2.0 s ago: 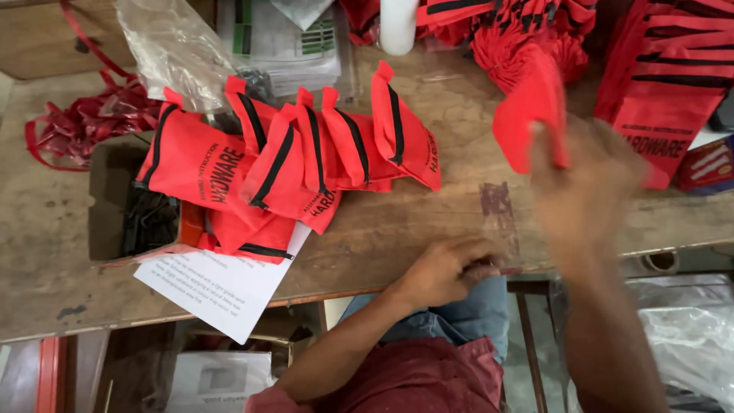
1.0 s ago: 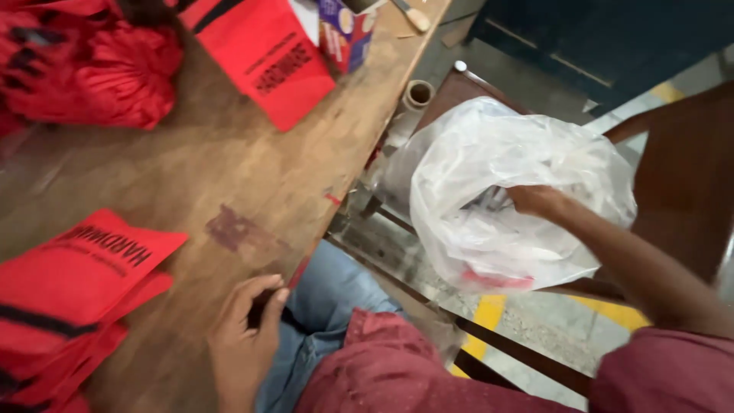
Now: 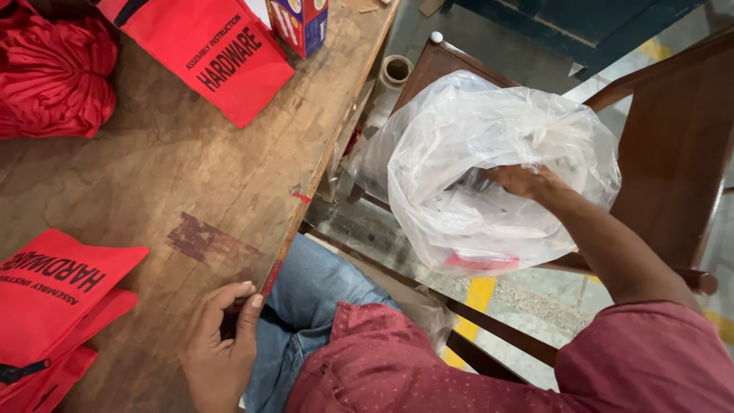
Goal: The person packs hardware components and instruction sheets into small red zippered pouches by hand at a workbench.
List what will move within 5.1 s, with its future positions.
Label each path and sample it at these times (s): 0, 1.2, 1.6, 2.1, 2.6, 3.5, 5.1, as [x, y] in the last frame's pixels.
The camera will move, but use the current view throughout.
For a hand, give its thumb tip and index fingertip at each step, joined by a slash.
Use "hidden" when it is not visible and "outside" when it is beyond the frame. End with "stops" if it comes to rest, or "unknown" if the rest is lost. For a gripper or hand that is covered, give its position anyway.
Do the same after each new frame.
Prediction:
clear packet with printed instruction sheet: hidden hidden [359, 254] [294, 298] [289, 286] [283, 313] [363, 321]
clear packet with white card and hardware: hidden [514, 189] [364, 225] [385, 142] [345, 184] [315, 304] hidden
left hand: [256, 296]/[246, 286] [270, 293]/[261, 285] [371, 281]/[375, 256] [270, 313]/[263, 274] [264, 299]/[285, 280] [281, 317]/[288, 277] unknown
right hand: [480, 165]/[476, 146] [532, 143]/[531, 137] [376, 179]/[379, 190] [413, 117]/[426, 138] [367, 164]/[377, 165] [318, 327]/[326, 310] [356, 319]/[342, 328]

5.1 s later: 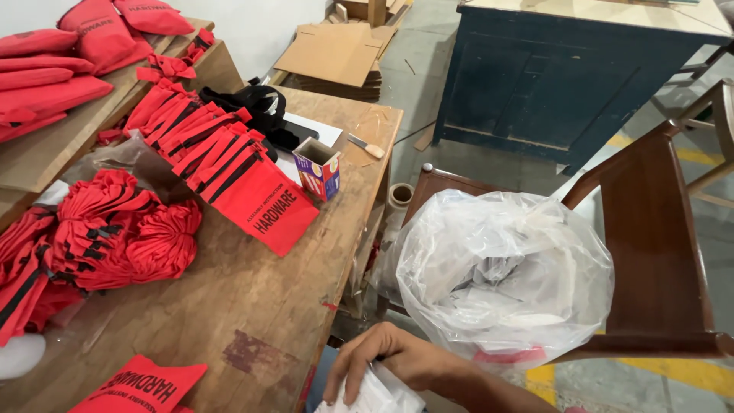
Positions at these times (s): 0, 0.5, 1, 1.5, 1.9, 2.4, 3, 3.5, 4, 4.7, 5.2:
red zippered hardware pouch: [266, 206] [266, 206] [266, 206] [266, 206] [284, 205] [226, 279] [232, 345] [238, 334] [238, 331] [233, 340] [254, 332]
clear packet with printed instruction sheet: [369, 396] [338, 399] outside outside outside outside [322, 400] [350, 300] [317, 332] [316, 321] hidden
right hand: [365, 396]/[352, 401] outside/[332, 397] outside [303, 227]/[290, 211] [271, 183]/[261, 175] [243, 230]/[241, 217] [331, 373]/[304, 334] [355, 294]/[346, 288] [320, 322]/[306, 301] [306, 307]/[311, 288] [318, 323]/[318, 319]

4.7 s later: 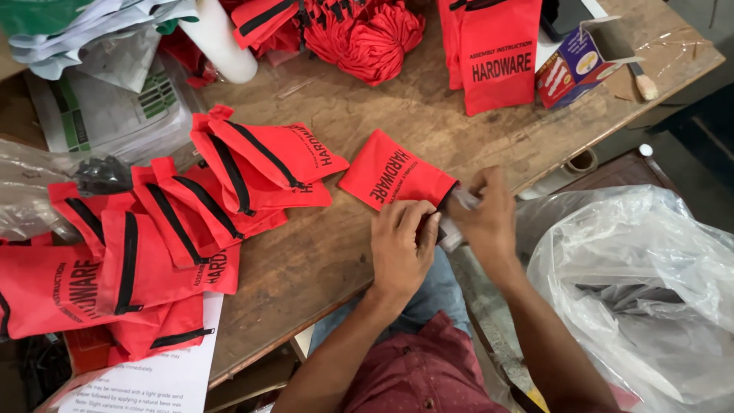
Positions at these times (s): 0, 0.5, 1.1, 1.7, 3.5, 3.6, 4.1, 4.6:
red zippered hardware pouch: [398, 180] [408, 186] [406, 186] [400, 182] [250, 73] [171, 93] [191, 157] [191, 157]
left hand: [437, 216]/[432, 210] [444, 226]/[444, 218] [434, 250]/[434, 202] [409, 250]/[400, 227] [384, 279]/[383, 265] [387, 281]/[384, 269] [396, 274]/[399, 263] [406, 255]/[406, 245]
right hand: [454, 198]/[471, 185] [456, 219]/[457, 216] [464, 211]/[465, 201] [419, 253]/[411, 224] [339, 85]/[307, 63] [226, 90]/[175, 71] [221, 106]/[214, 84] [679, 367]/[663, 363]

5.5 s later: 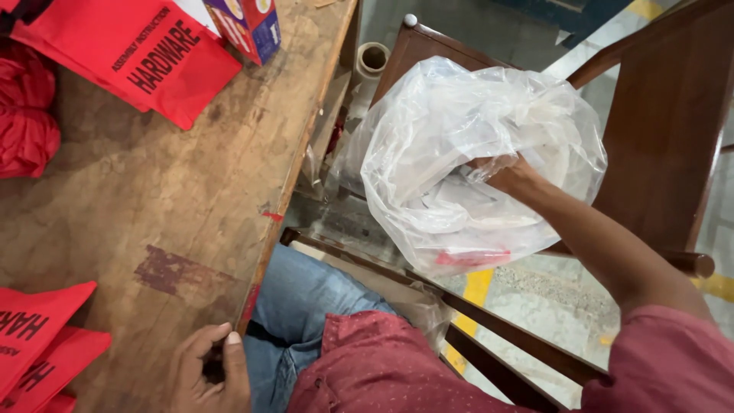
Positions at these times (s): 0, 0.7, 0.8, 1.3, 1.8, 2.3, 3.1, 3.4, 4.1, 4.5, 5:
clear packet with printed instruction sheet: hidden hidden hidden hidden [483, 200] [442, 244] [310, 196] [287, 217] [223, 299] [218, 306] [250, 255]
clear packet with white card and hardware: hidden hidden hidden hidden hidden hidden [230, 303] [223, 303] [230, 333] [207, 314] [176, 290]
left hand: [235, 336]/[225, 328] [234, 331]/[226, 324] [233, 332]/[225, 323] [236, 331]/[228, 323] [234, 333]/[227, 323] [305, 339]/[270, 287] [211, 320]/[220, 292] [203, 319]/[212, 290] [175, 335]/[204, 290] [187, 321]/[207, 284] [178, 328]/[212, 296]
right hand: [472, 155]/[463, 144] [463, 164]/[458, 155] [464, 164]/[458, 156] [469, 168]/[461, 159] [509, 164]/[487, 150] [463, 176]/[459, 184] [291, 129]/[268, 123] [213, 220]/[193, 225] [184, 247]/[183, 241] [184, 258]/[183, 245] [259, 214]/[270, 212]

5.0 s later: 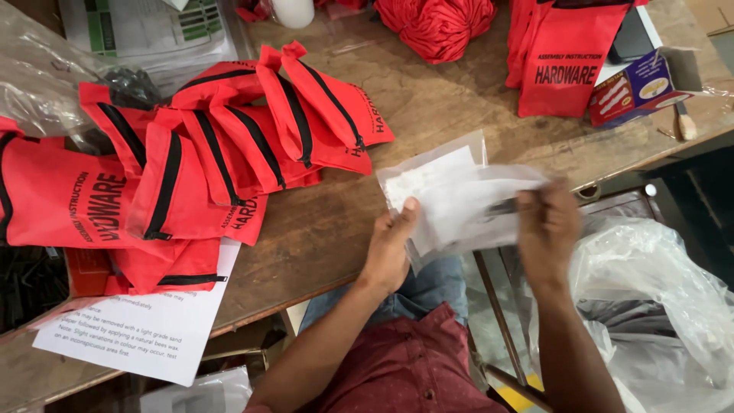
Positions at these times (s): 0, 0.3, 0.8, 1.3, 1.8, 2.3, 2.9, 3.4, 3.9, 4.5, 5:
red zippered hardware pouch: [568, 60] [568, 60] [568, 60] [568, 60] [568, 60] [568, 60] [568, 60] [568, 60] [568, 60] [576, 56] [441, 154]
clear packet with printed instruction sheet: [482, 209] [653, 229] [454, 196] [450, 207] [473, 241] [457, 228] [460, 205] [457, 227] [432, 235] [425, 237] [429, 231]
clear packet with white card and hardware: [430, 184] [440, 198] [421, 221] hidden hidden hidden hidden hidden hidden hidden hidden
left hand: [414, 204]/[432, 207] [404, 195]/[425, 202] [405, 197]/[435, 195] [423, 211]/[437, 200] [430, 232]/[448, 226] [425, 214]/[430, 209] [455, 216]/[450, 186] [455, 213]/[450, 184] [429, 206]/[420, 188] [425, 211]/[418, 194] [417, 204]/[416, 184]
right hand: [523, 192]/[532, 198] [653, 186]/[660, 207] [489, 169]/[488, 167] [479, 195]/[479, 164] [505, 223]/[506, 225] [464, 280]/[477, 203] [472, 211]/[469, 190] [461, 236]/[467, 210] [603, 67]/[597, 46] [631, 58]/[630, 54] [482, 176]/[476, 168]

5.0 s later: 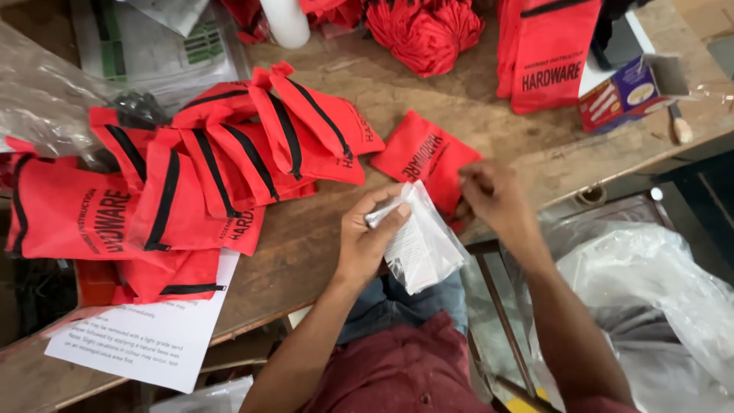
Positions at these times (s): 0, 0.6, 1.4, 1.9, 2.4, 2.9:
red zippered hardware pouch: [427, 163] [448, 173] [440, 166] [443, 168] [440, 175] [453, 185]
clear packet with printed instruction sheet: [417, 237] [499, 260] [489, 219] [477, 221] [483, 218] hidden
left hand: [405, 212]/[404, 193] [494, 244]/[497, 218] [457, 192]/[447, 178] [474, 206]/[472, 200] [472, 216]/[473, 206] [491, 225]/[500, 198]
right hand: [468, 183]/[463, 175] [503, 279]/[514, 229] [507, 226]/[509, 193] [486, 218]/[475, 195] [485, 193]/[512, 174] [478, 229]/[482, 215]

